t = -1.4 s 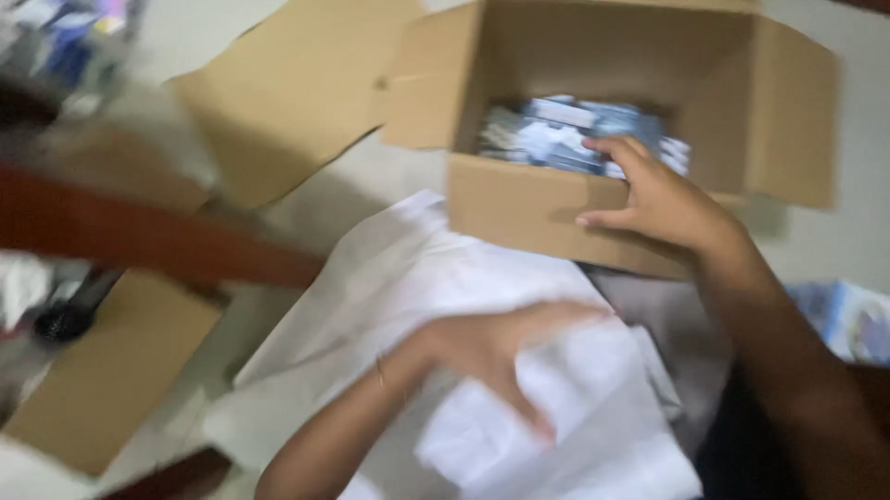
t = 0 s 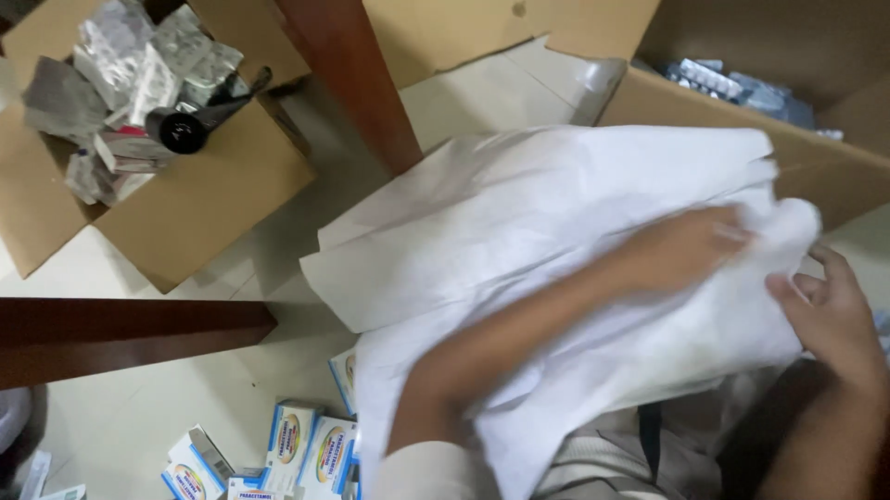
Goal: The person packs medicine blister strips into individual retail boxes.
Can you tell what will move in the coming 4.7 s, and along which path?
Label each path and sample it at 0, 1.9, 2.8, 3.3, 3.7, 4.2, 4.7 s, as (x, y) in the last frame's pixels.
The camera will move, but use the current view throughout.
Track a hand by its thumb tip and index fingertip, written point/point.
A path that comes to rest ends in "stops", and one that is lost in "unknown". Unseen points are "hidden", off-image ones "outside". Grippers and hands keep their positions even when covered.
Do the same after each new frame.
large white sheet: (556, 285) (617, 293) (583, 321) (611, 308) (617, 307) (589, 318) (531, 370)
left hand: (743, 248)/(743, 237) (356, 430)/(347, 396) (393, 266)/(383, 265) (349, 281)/(335, 283) (405, 281)/(413, 279) (386, 276)/(385, 262) (361, 381)/(322, 360)
right hand: (773, 287)/(800, 261) (714, 30)/(722, 11) (674, 132)/(663, 124) (743, 185)/(730, 187) (752, 206)/(741, 218) unknown

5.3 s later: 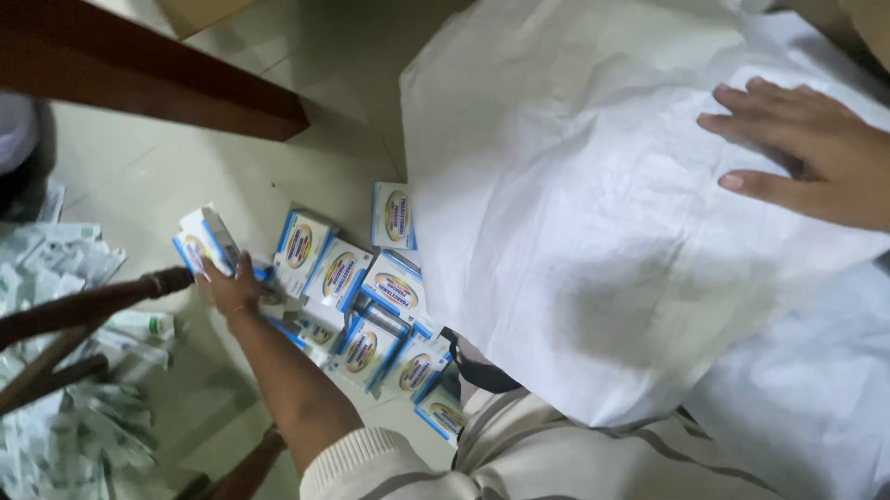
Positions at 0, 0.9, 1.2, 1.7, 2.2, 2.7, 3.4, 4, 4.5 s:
blue and white medicine carton: (204, 243) (255, 169) stops
blue and white medicine carton: (302, 246) (336, 212) (335, 84) (352, 40) (352, 40) (352, 40) (352, 40) hidden hidden
blue and white medicine carton: (271, 294) (309, 260) (311, 149) stops
blue and white medicine carton: (338, 275) (358, 278) (391, 186) (396, 137) (396, 137) (371, 97) (356, 67) stops
blue and white medicine carton: (395, 215) (395, 215) (394, 120) (402, 72) (402, 72) (407, 40) hidden hidden (405, 47)
blue and white medicine carton: (396, 292) (406, 295) (399, 283) (381, 251) (381, 251) (387, 147) (367, 130) stops
blue and white medicine carton: (414, 371) (397, 378) (415, 371) (415, 371) (393, 350) (399, 200) (411, 161) stops
blue and white medicine carton: (442, 414) (442, 414) (442, 414) (442, 414) (425, 380) (339, 264) (328, 229) stops
blue and white medicine carton: hidden hidden hidden hidden hidden (420, 405) (419, 358) (372, 275) (319, 223)
left hand: (244, 251)/(196, 255) (316, 302)/(270, 318) (393, 227)/(361, 213) (398, 413)/(370, 391) (462, 426)/(460, 405) (442, 306)/(440, 282) (440, 368)/(433, 370) (375, 298)/(343, 271) (240, 226)/(193, 217)
right hand: (722, 184)/(710, 117) (736, 189)/(725, 120) (744, 192)/(732, 121) (740, 205)/(729, 138) (744, 192)/(739, 126) (752, 200)/(744, 133) (753, 197)/(747, 132) (752, 195)/(745, 132) (744, 201)/(736, 140)

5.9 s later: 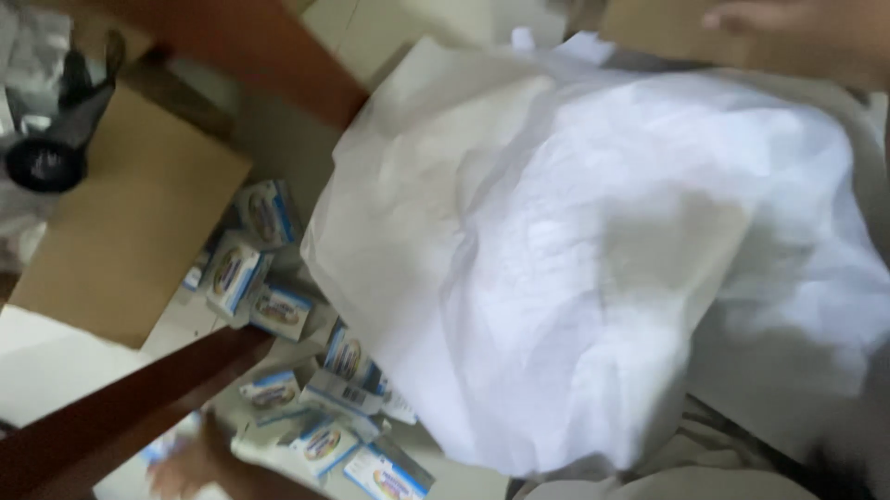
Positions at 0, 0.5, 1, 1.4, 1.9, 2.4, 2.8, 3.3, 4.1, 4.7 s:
large cardboard box of blister strips: (723, 35) outside outside outside stops
blue and white medicine carton: (174, 442) (326, 310) outside outside outside outside outside outside outside outside
left hand: (235, 365)/(185, 411) (422, 204)/(336, 176) outside (685, 10)/outside outside outside (705, 35)/outside (709, 55)/outside (657, 14)/outside (665, 8)/outside
right hand: (678, 38)/(689, 28) (689, 51)/(689, 17) (683, 47)/(676, 40) outside outside outside outside outside outside (637, 3)/outside

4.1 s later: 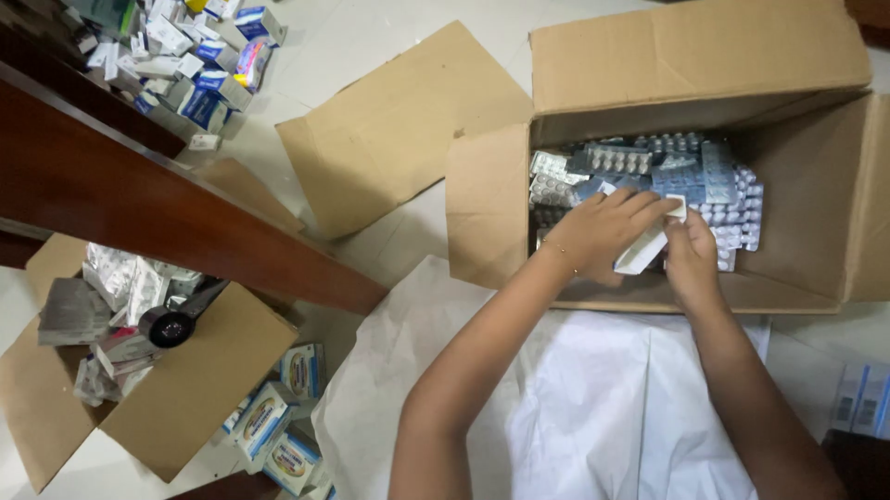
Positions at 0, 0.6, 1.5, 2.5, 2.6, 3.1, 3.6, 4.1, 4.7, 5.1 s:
blue and white medicine carton: (645, 236) (598, 242) (593, 229) (600, 234) stops
blister strip of white pills: hidden hidden hidden (680, 235) (654, 244) (605, 245) hidden hidden hidden hidden
blister strip of white pills: hidden hidden hidden hidden hidden hidden (676, 187) (646, 249) (605, 249) hidden
left hand: (613, 278)/(676, 199) (619, 275)/(600, 200) (617, 267)/(581, 193) (613, 274)/(594, 194) (611, 277)/(597, 197) (611, 276)/(594, 196) (613, 274)/(593, 197) (621, 271)/(603, 199) (621, 271)/(591, 201) (616, 279)/(592, 204)
right hand: (671, 217)/(658, 207) (609, 257)/(603, 242) (692, 200)/(721, 168) (732, 223)/(734, 211) (694, 232)/(696, 217) (707, 168)/(702, 150) (708, 172)/(712, 160) (689, 252)/(682, 235) (700, 193)/(703, 174) (699, 200)/(712, 178)

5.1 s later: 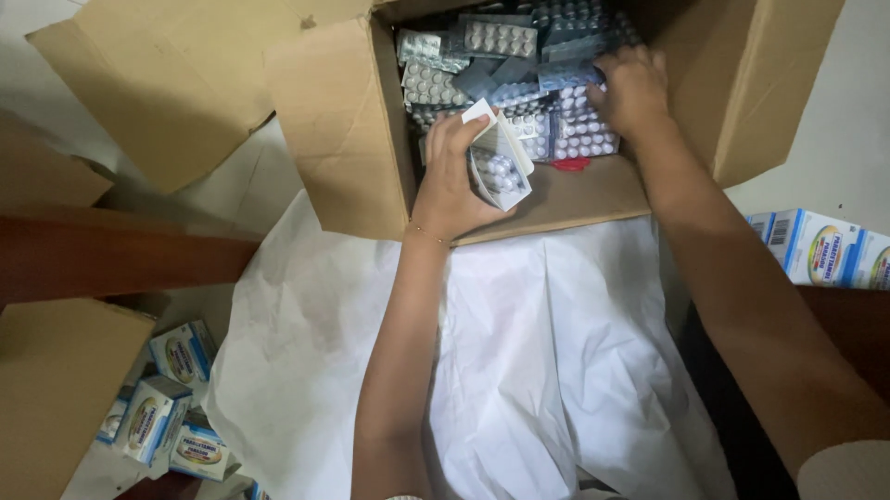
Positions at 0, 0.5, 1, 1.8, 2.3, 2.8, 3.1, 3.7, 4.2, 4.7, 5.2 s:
blister strip of white pills: (570, 75) (563, 65) (559, 70) (558, 154) (493, 170) hidden hidden hidden hidden hidden hidden
blister strip of white pills: hidden hidden hidden hidden hidden (586, 88) (586, 88) (578, 79) (575, 69) (517, 131) (506, 138)
left hand: (520, 201)/(481, 119) (518, 197)/(474, 116) (515, 194)/(469, 114) (516, 187)/(470, 111) (513, 190)/(470, 114) (511, 191)/(473, 118) (507, 194)/(471, 118) (507, 192)/(469, 117) (505, 193)/(468, 115) (508, 195)/(473, 104) (509, 195)/(475, 102)
right hand: (589, 92)/(598, 65) (584, 73)/(602, 63) (569, 99)/(584, 65) (591, 152)/(597, 151) (520, 193)/(540, 186) (603, 119)/(601, 112) (620, 87)/(612, 77) (609, 96)/(617, 69) (595, 89)/(610, 54) (550, 145)/(547, 101) (542, 151)/(527, 112)

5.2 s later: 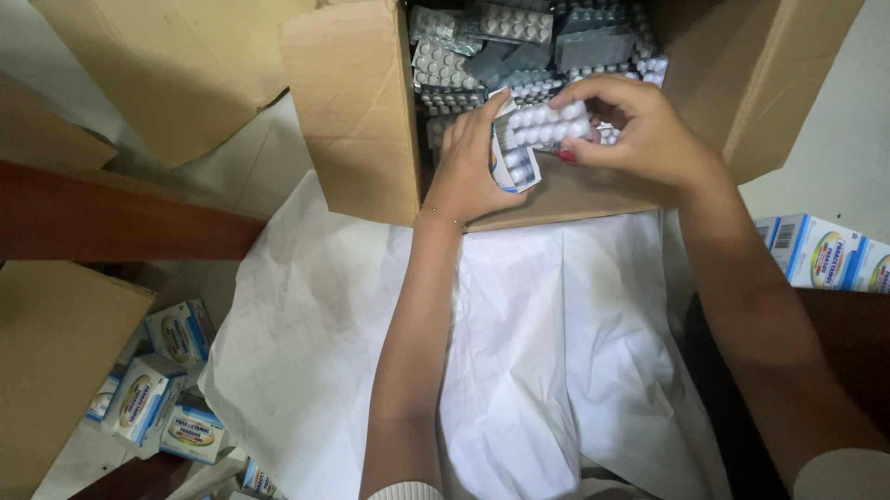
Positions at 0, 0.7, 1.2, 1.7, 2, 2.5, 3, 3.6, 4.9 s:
blister strip of white pills: (545, 126) (507, 137) hidden hidden hidden hidden hidden hidden hidden
blister strip of white pills: hidden hidden hidden hidden hidden (592, 91) (596, 102) (549, 180) (520, 170)
blister strip of white pills: hidden hidden hidden hidden hidden hidden hidden (652, 134) (599, 136)
right hand: (570, 145)/(559, 104) (582, 137)/(553, 117) (584, 139)/(563, 119) (584, 139)/(566, 108) (578, 121)/(567, 112) (577, 123)/(562, 115) (587, 140)/(584, 118) (572, 172)/(590, 167) (636, 143)/(644, 128)

